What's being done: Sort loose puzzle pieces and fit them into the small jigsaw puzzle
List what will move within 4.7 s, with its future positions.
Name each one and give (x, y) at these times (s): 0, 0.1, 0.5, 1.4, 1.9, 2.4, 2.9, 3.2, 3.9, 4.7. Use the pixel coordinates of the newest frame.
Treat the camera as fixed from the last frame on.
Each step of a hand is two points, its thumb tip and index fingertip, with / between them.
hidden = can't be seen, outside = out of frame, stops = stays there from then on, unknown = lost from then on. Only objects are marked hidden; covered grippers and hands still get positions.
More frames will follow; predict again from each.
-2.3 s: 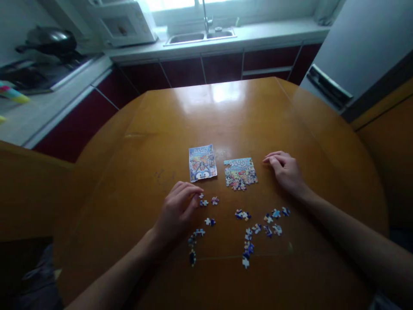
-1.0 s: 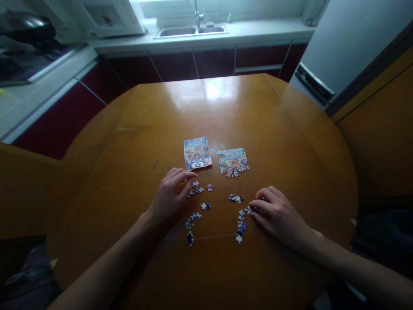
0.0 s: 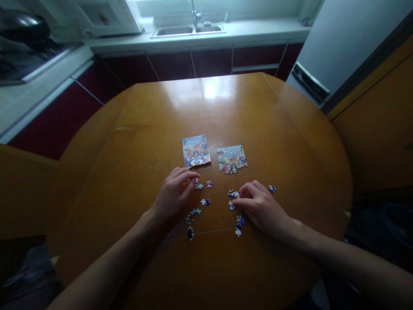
blue and purple puzzle piece: (241, 221) (241, 221) (241, 220) (241, 217) (240, 211) stops
dark blue patterned puzzle piece: (272, 189) (272, 189) (272, 189) (272, 189) (272, 189) (272, 189) (272, 189) (272, 189) (272, 189) (256, 177)
right hand: (241, 204)/(237, 208) (244, 201)/(238, 202) (228, 205)/(236, 203) (246, 217)/(244, 220) (248, 210)/(243, 211) (248, 211)/(246, 211) (240, 233)/(240, 229) (242, 225)/(245, 221) (273, 192)/(268, 185) (258, 180)/(254, 175)

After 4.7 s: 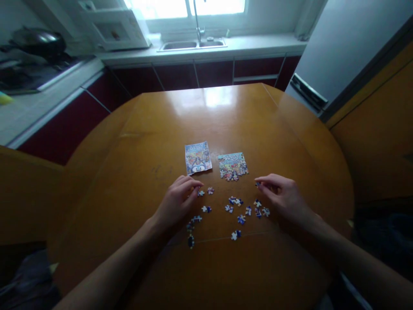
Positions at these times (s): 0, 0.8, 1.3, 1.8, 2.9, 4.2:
dark blue patterned puzzle piece: (257, 184) hidden hidden (272, 196) (272, 196) (271, 200)
right hand: (259, 187)/(255, 182) (263, 188)/(260, 186) (273, 195)/(269, 193) (279, 208)/(275, 207) (275, 204)/(277, 204) (274, 202)/(273, 202)

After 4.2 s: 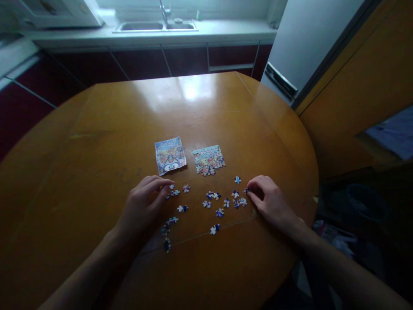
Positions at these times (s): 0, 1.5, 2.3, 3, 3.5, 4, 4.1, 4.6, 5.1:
dark blue patterned puzzle piece: (247, 190) (230, 179) (239, 180) stops
green and blue multicoloured puzzle piece: (165, 229) (165, 229) (165, 229) (165, 234) (161, 230) (160, 229) (159, 229) (170, 213) (171, 210)
left hand: (169, 188)/(172, 187) (161, 203)/(163, 203) (160, 235)/(160, 233) (160, 239)/(164, 236) (156, 234)/(158, 229) (156, 233)/(156, 231) (155, 232)/(154, 231) (167, 217)/(168, 214) (163, 191)/(166, 186)
right hand: (249, 192)/(249, 192) (231, 178)/(229, 178) (242, 172)/(243, 172) (242, 170)/(243, 171) (242, 170)/(243, 171) stops

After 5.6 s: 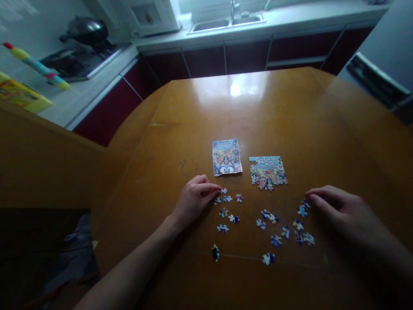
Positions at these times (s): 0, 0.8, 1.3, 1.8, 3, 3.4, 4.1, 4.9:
left hand: (220, 191)/(220, 191) (218, 190)/(220, 191) (214, 187)/(218, 188) (220, 193)/(220, 193) (215, 185)/(218, 186) (216, 202)/(215, 202) (239, 200)/(239, 196) (240, 199)/(240, 198)
right hand: (310, 197)/(308, 199) (310, 198)/(308, 199) (309, 198)/(307, 200) (309, 198)/(306, 199) (284, 165)/(282, 169) (300, 162)/(297, 164) (297, 166)/(293, 170) (297, 167)/(293, 170)

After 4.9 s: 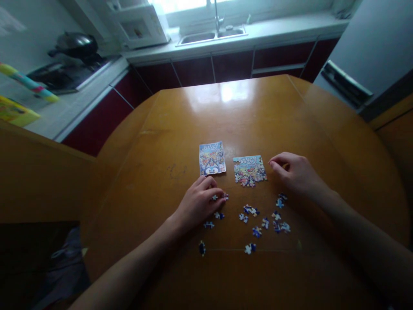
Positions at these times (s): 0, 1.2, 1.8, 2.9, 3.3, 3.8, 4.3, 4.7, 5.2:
green and blue multicoloured puzzle piece: hidden hidden hidden (211, 212) (216, 213) (240, 194) (238, 184) stops
pink and red puzzle piece: (225, 196) (240, 183) (239, 189) (240, 209) stops
left hand: (224, 198)/(225, 196) (235, 185)/(240, 184) (236, 189)/(237, 190) (210, 216)/(207, 212) (215, 218)/(216, 213) (238, 202)/(236, 193) (235, 186)/(237, 183) stops
right hand: (273, 164)/(270, 168) (250, 186)/(241, 185) (253, 179)/(246, 180) (243, 211)/(240, 215) (245, 199)/(241, 200) (242, 196)/(248, 195) (255, 176)/(254, 177) (256, 179)/(250, 179) (256, 179)/(252, 179)

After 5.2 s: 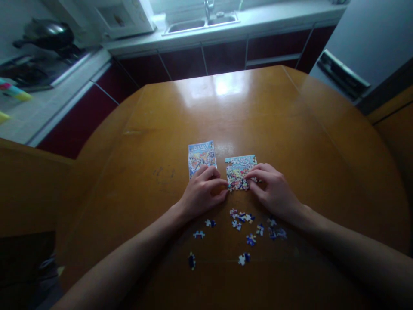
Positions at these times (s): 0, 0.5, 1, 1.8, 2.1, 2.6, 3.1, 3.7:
green and blue multicoloured puzzle piece: (230, 188) (224, 205) stops
left hand: (226, 189)/(229, 187) (221, 209)/(222, 206) (214, 206)/(218, 204) (196, 209)/(209, 216) (194, 203)/(207, 211) (184, 196)/(198, 206) (184, 202)/(195, 213) (182, 196)/(192, 208)
right hand: (250, 183)/(245, 183) (259, 173)/(255, 174) (264, 174)/(258, 175) (265, 168)/(261, 166) (268, 168)/(262, 165) stops

